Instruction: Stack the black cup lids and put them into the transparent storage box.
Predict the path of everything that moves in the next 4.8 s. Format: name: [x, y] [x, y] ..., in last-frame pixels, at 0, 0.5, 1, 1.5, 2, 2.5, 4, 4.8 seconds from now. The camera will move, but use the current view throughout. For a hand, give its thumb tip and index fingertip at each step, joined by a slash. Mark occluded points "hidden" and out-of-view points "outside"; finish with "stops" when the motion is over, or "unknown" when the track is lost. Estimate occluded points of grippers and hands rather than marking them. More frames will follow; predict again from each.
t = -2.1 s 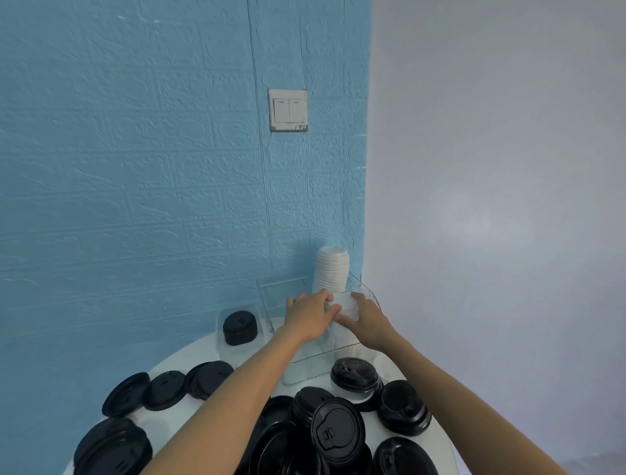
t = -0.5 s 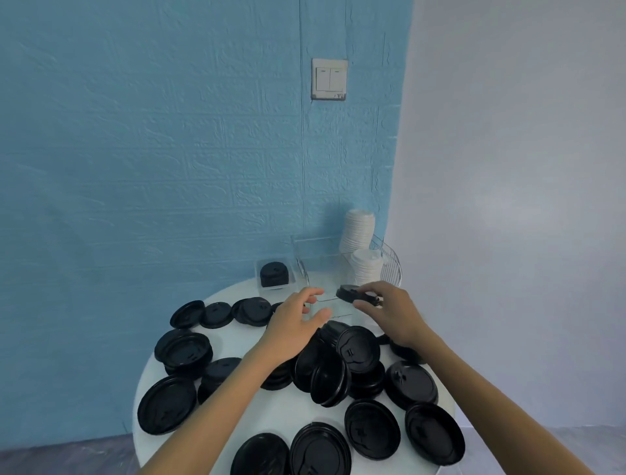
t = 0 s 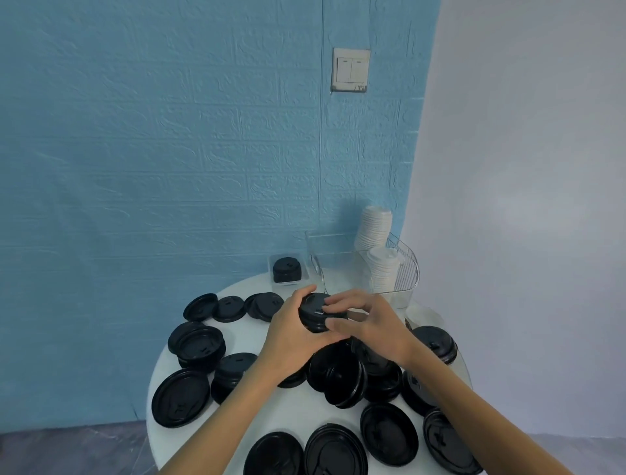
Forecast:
stack of black cup lids: [317, 311] [304, 324] [306, 329] [309, 335] [300, 340] [292, 333] [298, 336] [297, 335]
black cup lid: [434, 342] [434, 342] [425, 336] [415, 338] [322, 328] [294, 326] hidden hidden
white cup lid: [385, 316] [385, 316] [385, 316] [385, 316] [385, 316] [385, 316] [377, 248] [383, 255]
left hand: [351, 336]/[318, 285] [331, 345]/[304, 295] [332, 349]/[304, 300] [337, 357]/[306, 303] [334, 359]/[292, 294] [313, 351]/[277, 300] [330, 360]/[298, 320] [331, 359]/[298, 320]
right hand: [328, 324]/[326, 313] [315, 336]/[309, 324] [414, 357]/[412, 326] [402, 347]/[402, 325] [309, 350]/[309, 318] [274, 348]/[282, 319] [363, 255]/[373, 245] [376, 263]/[383, 249]

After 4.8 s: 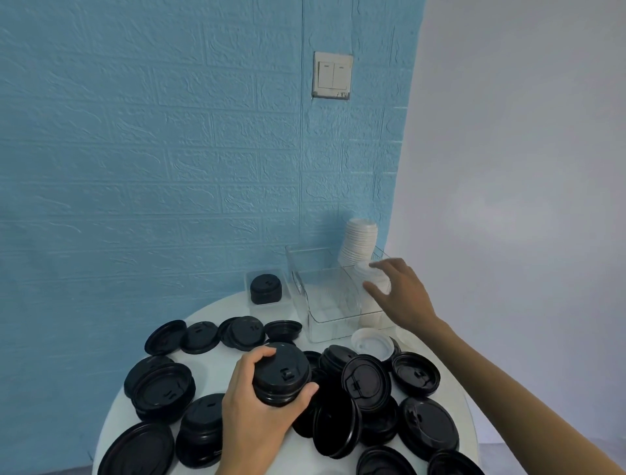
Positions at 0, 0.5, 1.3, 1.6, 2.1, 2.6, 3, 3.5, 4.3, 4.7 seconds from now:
white cup lid: [372, 343] [368, 338] [382, 246] [379, 254] [373, 269] hidden hidden hidden hidden hidden
translucent white cup lid: [416, 337] [416, 337] [416, 337] [416, 337] [416, 337] [416, 337] [411, 334] [411, 322] [380, 252] [372, 266]
right hand: [365, 282]/[371, 266] [347, 346]/[368, 330] [363, 252]/[385, 237] [360, 254]/[381, 246] [358, 275]/[371, 266] [401, 295]/[423, 279] [386, 343]/[410, 331] [389, 334]/[410, 312] [359, 260]/[388, 246] [357, 266]/[376, 258]

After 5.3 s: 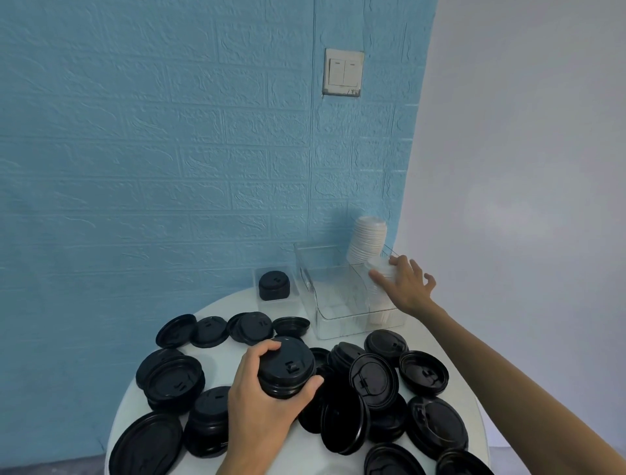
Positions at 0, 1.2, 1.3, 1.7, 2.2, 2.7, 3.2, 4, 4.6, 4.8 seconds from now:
stack of black cup lids: [287, 367] [266, 464] [265, 472] [262, 463] outside outside outside outside outside outside
left hand: [325, 393]/[286, 347] outside/[266, 433] outside/[264, 439] outside/[260, 433] outside/[276, 454] outside/[314, 471] outside/[292, 445] outside/[265, 463] outside/[270, 454] outside/[279, 457]
right hand: [372, 270]/[389, 265] outside outside outside [361, 470]/[349, 427] outside/[340, 444] outside/[333, 459] outside/[287, 459] outside/[285, 454] outside/[284, 454]

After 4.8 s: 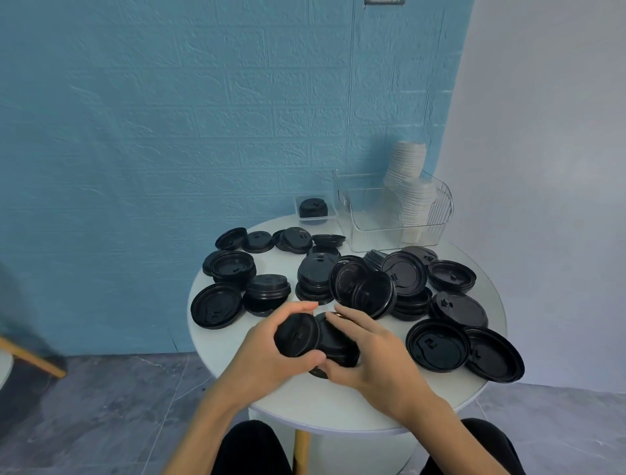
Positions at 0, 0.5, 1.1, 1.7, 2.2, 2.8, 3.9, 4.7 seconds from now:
stack of black cup lids: [315, 338] [327, 330] [321, 337] [324, 340] [323, 341] [324, 333] [324, 332] [321, 336]
black cup lid: [403, 273] [403, 273] [403, 273] [386, 277] [321, 325] hidden hidden hidden
black cup lid: [374, 294] [374, 294] [374, 294] [374, 294] [374, 294] [379, 275] [334, 277] [318, 320]
left hand: [321, 357]/[319, 307] [351, 347]/[336, 301] [343, 354]/[332, 301] [347, 361]/[334, 300] [341, 355]/[325, 296] [353, 361]/[326, 288] [354, 358]/[323, 283] [345, 367]/[329, 297]
right hand: [322, 362]/[323, 311] [315, 372]/[336, 303] [363, 321]/[369, 270] [370, 287]/[372, 258] [301, 347]/[301, 323] [355, 280]/[360, 255] [328, 287]/[349, 260] [312, 348]/[314, 323]

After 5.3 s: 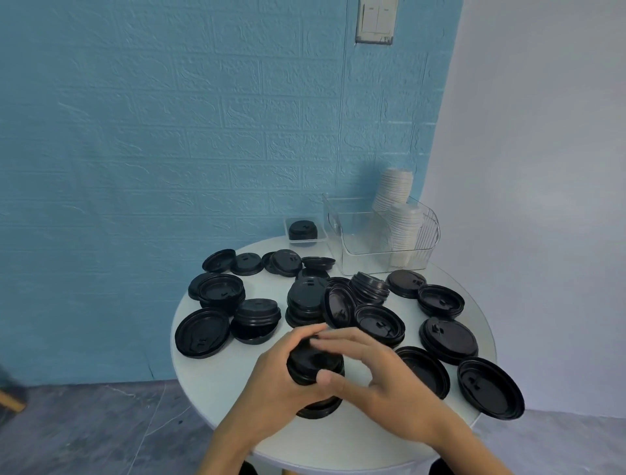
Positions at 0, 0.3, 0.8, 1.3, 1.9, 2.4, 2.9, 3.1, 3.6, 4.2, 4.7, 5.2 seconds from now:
stack of black cup lids: [315, 367] [316, 362] [317, 364] [316, 364] [315, 364] [318, 371] [314, 365] [317, 366] [320, 370] [328, 372] [326, 371] [320, 368]
black cup lid: [425, 371] [425, 371] [403, 365] [408, 358] [334, 341] [342, 366] hidden hidden hidden hidden hidden hidden
black cup lid: [490, 388] [490, 388] [490, 388] [490, 388] [490, 388] [490, 388] [490, 388] [490, 388] [490, 388] [490, 388] outside [575, 375]
left hand: [341, 385]/[329, 328] [344, 390]/[328, 330] [345, 390]/[329, 331] [343, 391]/[329, 334] [345, 386]/[311, 306] [338, 398]/[322, 313] [340, 390]/[331, 336] [347, 394]/[331, 336] [349, 394]/[334, 334] [352, 400]/[333, 333] [350, 398]/[332, 333] [344, 393]/[332, 337]
right hand: [318, 374]/[309, 340] [370, 367]/[379, 321] [370, 370]/[369, 318] [368, 354]/[370, 314] [305, 339]/[327, 336] [299, 371]/[299, 343] [315, 329]/[323, 307] [339, 330]/[344, 310] [430, 403]/[433, 391] [479, 469]/[493, 426] [443, 474]/[446, 449] [516, 324]/[512, 309]

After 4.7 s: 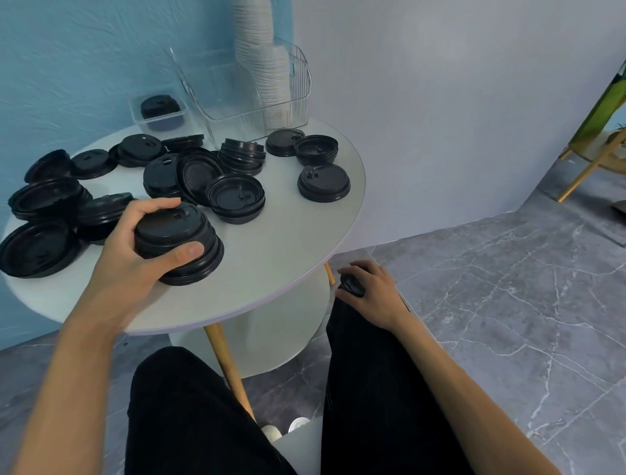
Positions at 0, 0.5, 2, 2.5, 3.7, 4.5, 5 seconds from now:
stack of black cup lids: [174, 236] [176, 237] [162, 234] [162, 236] [160, 234] [162, 231] [162, 229]
black cup lid: [352, 284] [376, 147] [160, 215] [160, 217] hidden hidden hidden
nested black cup lids: [237, 197] [237, 197] [237, 197] [237, 197] [230, 196] [152, 168] [145, 196]
left hand: [200, 251]/[180, 199] [206, 252]/[183, 205] [199, 245]/[140, 185] [196, 243]/[168, 191] [196, 242]/[169, 206] [192, 237]/[126, 176] [193, 233]/[124, 170]
right hand: [335, 291]/[339, 274] [355, 136]/[354, 123] [145, 238]/[146, 196] [150, 239]/[142, 207] [223, 206]/[206, 185] [128, 168]/[153, 147] [153, 215]/[150, 178]

